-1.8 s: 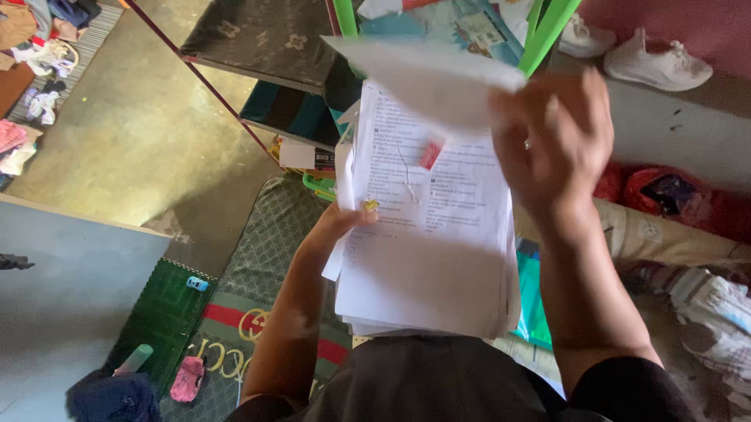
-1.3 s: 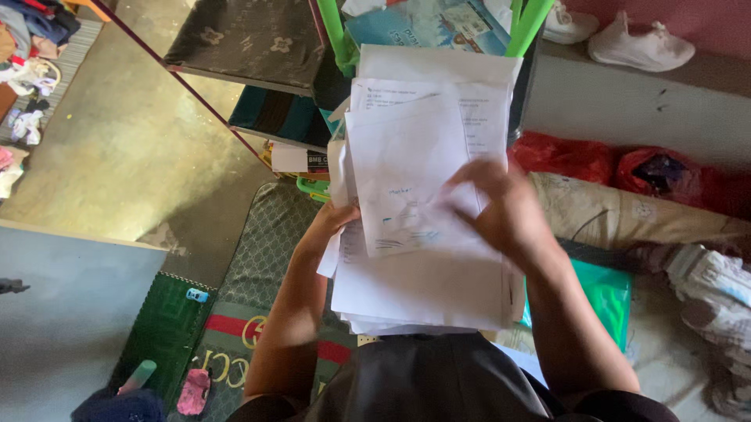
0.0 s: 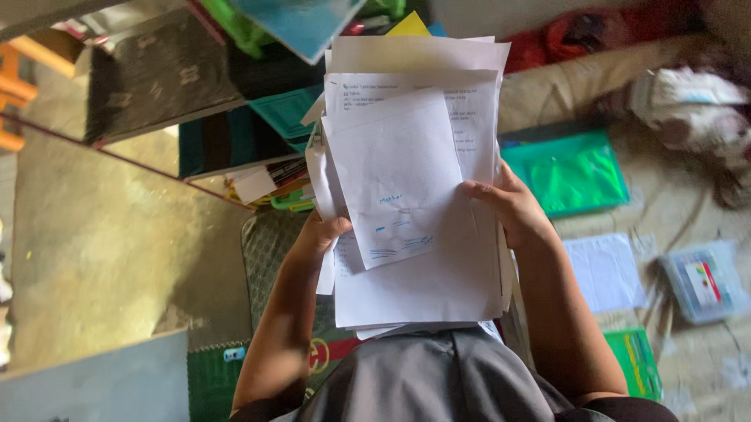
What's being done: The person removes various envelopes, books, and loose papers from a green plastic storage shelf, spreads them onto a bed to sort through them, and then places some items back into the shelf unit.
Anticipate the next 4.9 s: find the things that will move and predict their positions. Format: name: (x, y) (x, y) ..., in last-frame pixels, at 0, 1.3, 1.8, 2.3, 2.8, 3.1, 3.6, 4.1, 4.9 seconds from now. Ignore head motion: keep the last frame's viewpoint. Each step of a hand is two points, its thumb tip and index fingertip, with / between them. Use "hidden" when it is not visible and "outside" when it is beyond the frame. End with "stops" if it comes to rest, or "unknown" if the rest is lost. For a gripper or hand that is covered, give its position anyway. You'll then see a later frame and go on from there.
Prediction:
thick stack of loose papers: (415, 190) outside outside outside outside outside outside outside outside
small white sheet with blue writing: (397, 176) outside outside outside outside outside outside outside outside
stapled two-column printed sheets: (415, 205) outside outside outside outside outside outside outside outside
yellow and blue paper squares: (412, 27) outside outside outside outside outside outside outside outside
left hand: (351, 222)/(358, 192) (646, 284)/(665, 270) outside outside outside outside/(741, 318) (678, 350)/(670, 344) (644, 331)/(640, 320) (637, 330)/(643, 323)
right hand: (467, 185)/(473, 148) outside outside outside outside outside (692, 418)/(692, 411) (690, 405)/(701, 410) (667, 388)/(674, 395)

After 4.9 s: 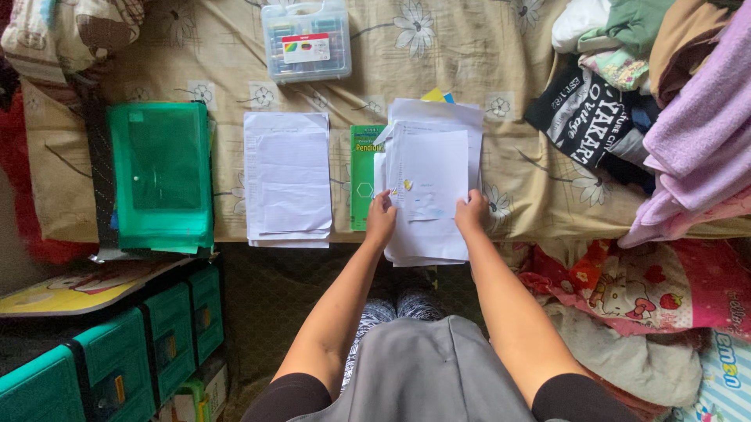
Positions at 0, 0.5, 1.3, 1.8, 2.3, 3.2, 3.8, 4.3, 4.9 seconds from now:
thick stack of loose papers: (431, 183) (402, 215) stops
small white sheet with blue writing: (433, 176) (403, 193) (277, 205) stops
small pink packet: hidden hidden (446, 170) (436, 181) (401, 207) (367, 230) (340, 116) (327, 115) (327, 115)
stapled two-column printed sheets: (431, 191) (420, 206) (420, 206) (420, 206) (420, 206) (420, 206) (420, 206) (412, 221) (415, 219)
yellow and blue paper squares: (437, 96) (406, 133) stops
left hand: (392, 208)/(388, 192) (383, 209)/(374, 194) (293, 220)/(268, 205) (365, 215)/(360, 198) (387, 217)/(388, 199) (359, 226)/(357, 220) (361, 206)/(357, 197) (375, 229)/(373, 219) (389, 233)/(383, 221)
right hand: (459, 196)/(468, 191) (432, 210)/(431, 206) (435, 204)/(437, 191) (429, 198)/(432, 182) (402, 216)/(406, 214) (405, 228)/(402, 222) (433, 230)/(439, 216) (457, 227)/(473, 217) (457, 225)/(471, 216)

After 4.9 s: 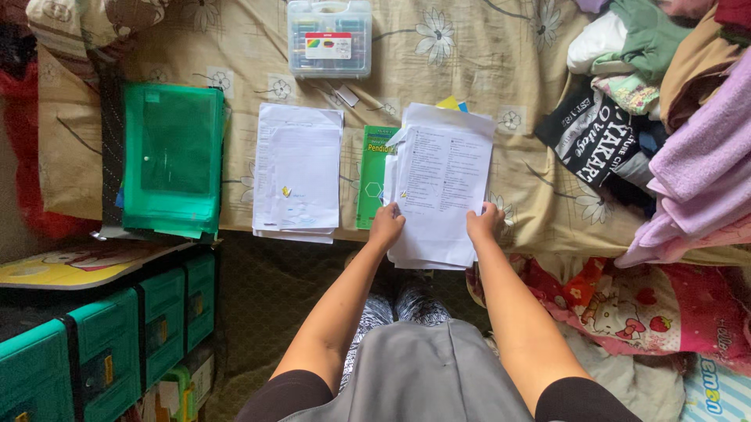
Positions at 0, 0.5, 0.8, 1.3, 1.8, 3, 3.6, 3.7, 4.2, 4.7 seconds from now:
stapled two-column printed sheets: (440, 196) (448, 198) (453, 198) (457, 197) (446, 194) (415, 189) (423, 192) (421, 194) (366, 202) (321, 215)
left hand: (401, 217)/(395, 204) (407, 212)/(400, 202) (415, 215)/(409, 196) (401, 214)/(394, 201) (391, 213)/(387, 203) (381, 212)/(376, 201) (383, 206)/(383, 195) (380, 208)/(380, 196) (339, 221)/(332, 204) (298, 234)/(289, 218)
right hand: (470, 211)/(485, 202) (478, 211)/(487, 209) (482, 212)/(489, 211) (494, 211)/(497, 207) (485, 207)/(490, 200) (455, 200)/(461, 194) (464, 200)/(474, 197) (464, 195)/(471, 193) (419, 202)/(421, 195) (385, 211)/(386, 203)

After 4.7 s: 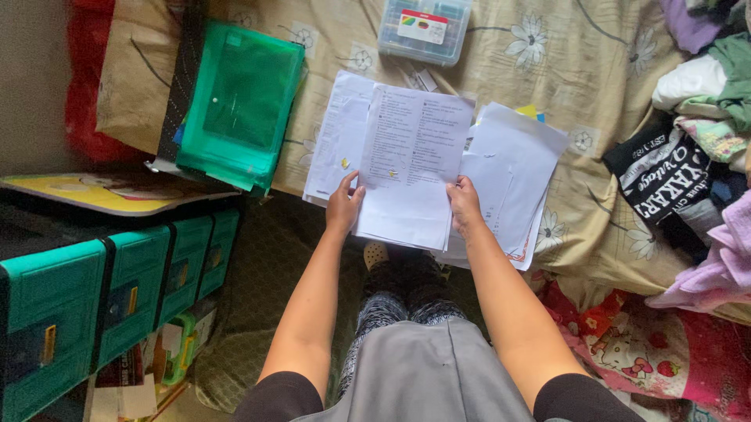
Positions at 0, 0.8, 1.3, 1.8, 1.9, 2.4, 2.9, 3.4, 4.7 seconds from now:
stapled two-column printed sheets: (412, 166) (350, 142) stops
bundle of white sheets and slips: (502, 179) (502, 179) (492, 186) (486, 179) (486, 175) (497, 171) (501, 169) (502, 173) (498, 183)
left hand: (364, 190)/(356, 173) (334, 197)/(326, 178) (383, 221)/(382, 208) (422, 226)/(426, 213) (423, 224)/(426, 211) (445, 221)/(445, 206) (429, 222)/(427, 210) (432, 219)/(427, 203) (431, 228)/(427, 210)
right hand: (447, 185)/(448, 178) (432, 192)/(433, 185) (461, 211)/(462, 203) (468, 216)/(476, 205) (468, 214)/(478, 202) (479, 211)/(487, 204) (477, 217)/(488, 196) (474, 231)/(468, 218) (489, 222)/(497, 216)

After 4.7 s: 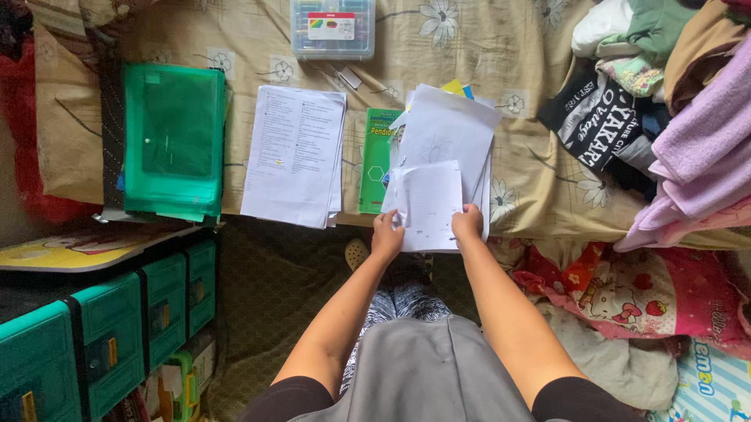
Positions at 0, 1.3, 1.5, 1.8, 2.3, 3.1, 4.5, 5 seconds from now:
bundle of white sheets and slips: (437, 183) (425, 189) (426, 186) (426, 190) (428, 201) (472, 198) (255, 191) (254, 192)
left hand: (400, 228)/(394, 210) (380, 223)/(377, 210) (381, 228)/(376, 211) (380, 213)/(378, 200) (387, 192)/(392, 186) (387, 192)/(391, 197) (281, 204)/(264, 190) (293, 214)/(271, 197)
right hand: (458, 212)/(465, 204) (466, 194)/(465, 201) (447, 205)/(459, 199) (454, 210)/(458, 201) (462, 222)/(461, 211) (503, 223)/(497, 215) (334, 202)/(341, 187) (346, 201)/(352, 181)

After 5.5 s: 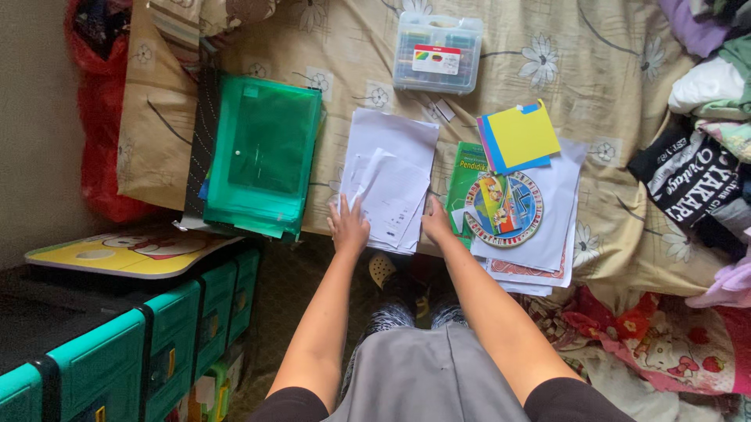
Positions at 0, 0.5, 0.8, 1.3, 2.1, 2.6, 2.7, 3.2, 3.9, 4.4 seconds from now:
bundle of white sheets and slips: (388, 183) (388, 180) (388, 183) (386, 206) (375, 199) stops
yellow and blue paper squares: (520, 136) (520, 136) (520, 136) (520, 136) (520, 136) (507, 143) (505, 145) (444, 196) (421, 209) (430, 213)
left hand: (366, 222)/(356, 197) (366, 224)/(359, 204) (365, 223)/(358, 202) (364, 224)/(352, 196) (362, 221)/(349, 194) (385, 224)/(379, 197) (386, 223)/(379, 196) (411, 206)/(410, 201) (411, 217)/(411, 204) (415, 212)/(416, 207)
right hand: (424, 213)/(433, 190) (411, 219)/(418, 198) (412, 218)/(423, 194) (423, 211)/(437, 189) (466, 198)/(474, 181) (458, 181)/(480, 167) (459, 180)/(482, 165) (417, 240)/(422, 219) (458, 198)/(463, 188) (455, 217)/(454, 200)

